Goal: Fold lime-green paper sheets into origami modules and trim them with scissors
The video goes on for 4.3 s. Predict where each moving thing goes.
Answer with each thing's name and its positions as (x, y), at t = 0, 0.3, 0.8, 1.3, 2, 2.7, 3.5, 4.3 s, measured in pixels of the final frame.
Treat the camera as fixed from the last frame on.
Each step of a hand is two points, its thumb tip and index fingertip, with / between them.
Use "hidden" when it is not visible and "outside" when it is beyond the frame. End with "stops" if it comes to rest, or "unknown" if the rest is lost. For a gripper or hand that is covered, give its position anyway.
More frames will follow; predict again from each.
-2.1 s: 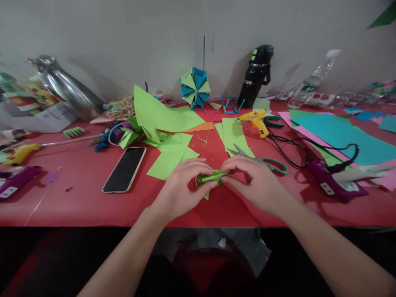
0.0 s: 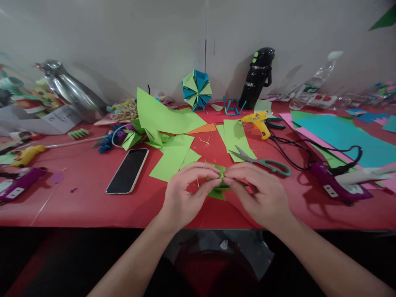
small lime-green origami module: (218, 185) (219, 181) (219, 182) (216, 182) (216, 185) (221, 188) (218, 169) (224, 182)
left hand: (220, 182)/(222, 180) (220, 182)/(222, 180) (218, 181)/(223, 181) (215, 185)/(222, 184) (219, 184)/(220, 181) (217, 185)/(219, 181) (208, 172)/(203, 158) (209, 171)/(210, 170)
right hand: (227, 180)/(225, 184) (231, 177)/(226, 180) (231, 177)/(225, 179) (226, 182)/(224, 178) (229, 180)/(226, 180) (230, 175)/(226, 175) (228, 180)/(227, 162) (233, 176)/(220, 171)

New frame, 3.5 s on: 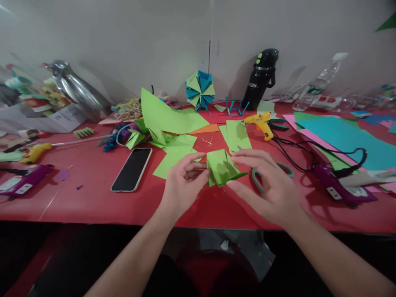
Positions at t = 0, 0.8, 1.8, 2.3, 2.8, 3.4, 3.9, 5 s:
small lime-green origami module: (222, 168) (227, 181) (236, 194) (235, 196) (235, 198) (225, 186) (227, 191) (233, 185)
left hand: (211, 172)/(207, 157) (213, 170)/(214, 169) (226, 191)/(224, 191) (225, 186)/(223, 190) (225, 189)/(224, 192) (218, 182)/(215, 180) (219, 188)/(221, 186) (225, 203)/(221, 183)
right hand: (232, 180)/(231, 161) (237, 176)/(224, 171) (235, 181)/(220, 177) (232, 181)/(230, 184) (230, 182)/(228, 186) (237, 180)/(232, 176) (229, 182)/(229, 185) (232, 177)/(233, 177)

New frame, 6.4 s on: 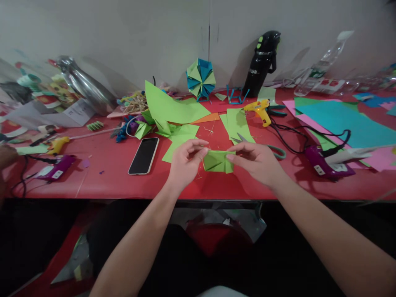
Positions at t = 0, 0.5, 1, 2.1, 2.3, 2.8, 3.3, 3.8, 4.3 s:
small lime-green origami module: (218, 162) (219, 166) (225, 171) (220, 179) (218, 178) (216, 162) (216, 161) (216, 171) (216, 145)
left hand: (208, 148)/(207, 145) (218, 155)/(215, 155) (223, 159)/(217, 167) (221, 164)/(219, 168) (217, 166)/(217, 169) (211, 160)/(213, 161) (215, 155)/(210, 157) (215, 154)/(209, 163) (210, 151)/(203, 155)
right hand: (226, 157)/(228, 154) (225, 159)/(225, 151) (223, 160)/(225, 155) (221, 166)/(223, 172) (221, 168)/(223, 173) (226, 161)/(221, 161) (222, 161)/(236, 170) (221, 161)/(237, 172) (223, 156)/(224, 156)

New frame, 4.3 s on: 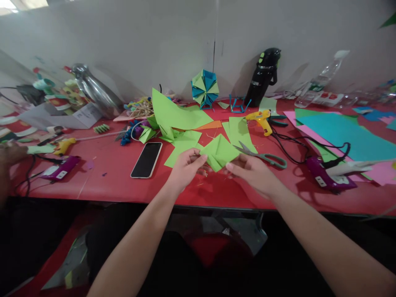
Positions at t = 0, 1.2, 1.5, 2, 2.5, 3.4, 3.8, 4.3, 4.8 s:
small lime-green origami module: (219, 153) (140, 126) hidden hidden hidden hidden hidden hidden hidden
large lime-green paper sheet: (176, 115) (176, 115) (175, 114) (163, 111) (217, 176) (239, 188) (235, 200) (236, 214) (235, 197)
left hand: (213, 158)/(205, 161) (149, 135)/(139, 129) (159, 118)/(157, 126) (164, 115)/(165, 116) (164, 207)/(184, 192) (212, 167)/(210, 156) (222, 169)/(217, 155) (238, 200)/(237, 174) (223, 195)/(218, 183)
right hand: (226, 163)/(226, 164) (222, 169)/(228, 179) (219, 176)/(223, 183) (222, 168)/(215, 175) (244, 159)/(242, 151) unknown

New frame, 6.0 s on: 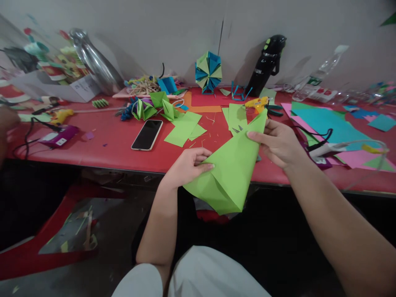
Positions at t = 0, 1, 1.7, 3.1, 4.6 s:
left hand: (217, 167)/(214, 158) (210, 170)/(207, 163) (206, 172)/(205, 164) (204, 172)/(203, 165) (210, 173)/(208, 167)
right hand: (247, 134)/(252, 125) (261, 127)/(267, 128) (263, 128)/(264, 126) (268, 128)/(272, 125) (266, 123)/(269, 122)

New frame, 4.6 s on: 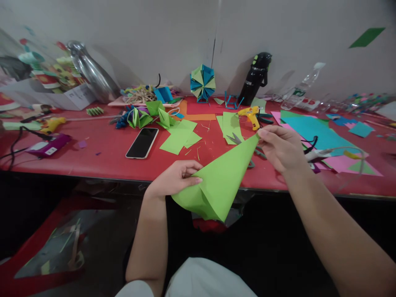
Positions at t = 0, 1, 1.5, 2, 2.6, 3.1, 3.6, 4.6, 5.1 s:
large lime-green paper sheet: (220, 180) (217, 173) (213, 163) (208, 158) (204, 155) (206, 157) (225, 166) (231, 190) (230, 190)
left hand: (206, 182)/(204, 175) (204, 172)/(199, 164) (200, 164)/(197, 154) (193, 156)/(186, 148) (189, 154)/(183, 145) (192, 155)/(185, 146) (212, 164)/(208, 154) (221, 178)/(219, 171) (221, 180)/(219, 171)
right hand: (257, 132)/(260, 132) (232, 156)/(231, 152) (227, 162)/(224, 157) (231, 165)/(232, 164) (241, 170)/(244, 172) (231, 159)/(239, 166) (231, 156)/(229, 156) (244, 138)/(242, 142) (256, 127)/(256, 136)

